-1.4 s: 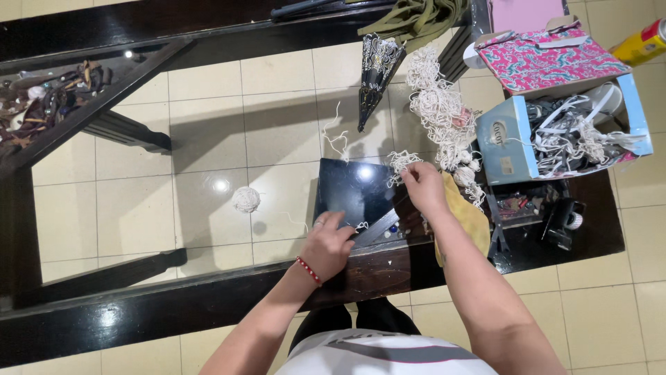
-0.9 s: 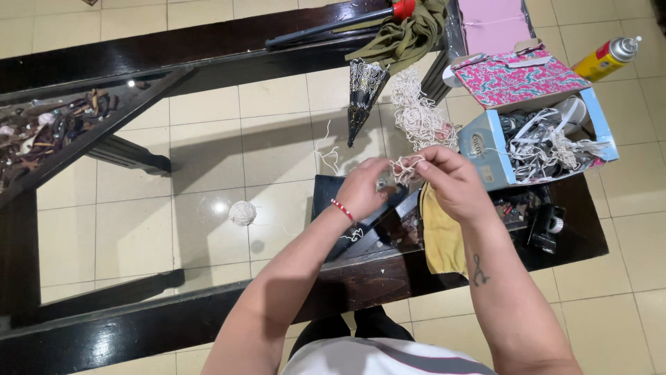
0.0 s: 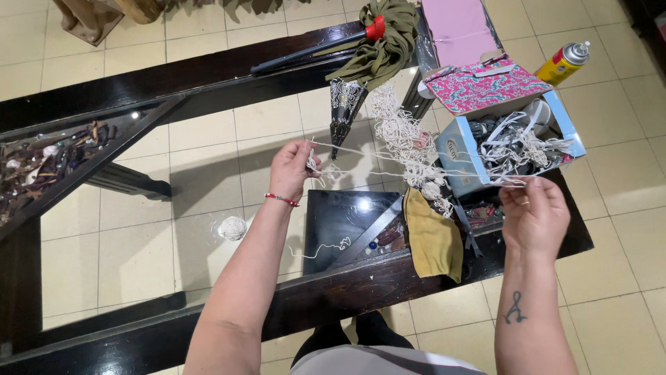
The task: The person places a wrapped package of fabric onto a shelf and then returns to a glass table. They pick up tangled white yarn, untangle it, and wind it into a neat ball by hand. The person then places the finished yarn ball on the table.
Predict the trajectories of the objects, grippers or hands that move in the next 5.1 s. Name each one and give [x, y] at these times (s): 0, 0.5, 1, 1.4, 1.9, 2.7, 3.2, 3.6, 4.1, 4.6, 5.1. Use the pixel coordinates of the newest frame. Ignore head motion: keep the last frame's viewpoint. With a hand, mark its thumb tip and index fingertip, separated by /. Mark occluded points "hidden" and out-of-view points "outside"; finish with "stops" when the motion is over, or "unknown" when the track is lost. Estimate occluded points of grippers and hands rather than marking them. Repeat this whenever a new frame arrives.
tangled white yarn strand: [380, 166] [362, 161] [403, 199] [380, 211] [381, 214] [379, 214] [387, 219] [445, 226] [439, 240] [421, 241] [418, 239]
small white yarn clump: hidden hidden hidden [361, 194] hidden hidden [367, 186] [360, 169] [353, 151] stops
left hand: [308, 143]/[315, 147] [266, 134]/[273, 140] [304, 135]/[311, 141] [348, 145]/[357, 152] [370, 153]/[375, 162] [368, 174]/[367, 178] [384, 201]/[381, 187] [363, 198]/[367, 202] [435, 228]/[441, 211] [377, 257]/[381, 257] [325, 256]/[329, 256]
right hand: [531, 180]/[529, 182] [591, 209]/[584, 212] [479, 211]/[471, 213] [385, 192]/[380, 170] [370, 184]/[370, 149] [456, 184]/[463, 155] [575, 207]/[564, 232] outside/[626, 299] [477, 195]/[464, 190] [457, 203]/[445, 200] [452, 223]/[445, 221]

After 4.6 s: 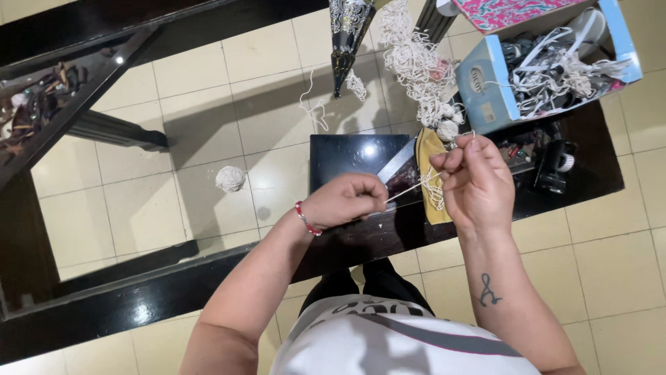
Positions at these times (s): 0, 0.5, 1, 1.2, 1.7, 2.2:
tangled white yarn strand: [433, 187] [429, 184] [408, 190] [405, 188] [419, 189] [418, 193]
left hand: [383, 206]/[387, 206] [327, 206]/[331, 206] [379, 211]/[378, 192] [398, 209]/[399, 190] [351, 196]/[354, 194] [373, 216]/[374, 218]
right hand: [478, 142]/[464, 139] [468, 167]/[459, 164] [417, 174]/[408, 174] [420, 169]/[411, 169] [455, 175]/[448, 175] [365, 230]/[362, 202]

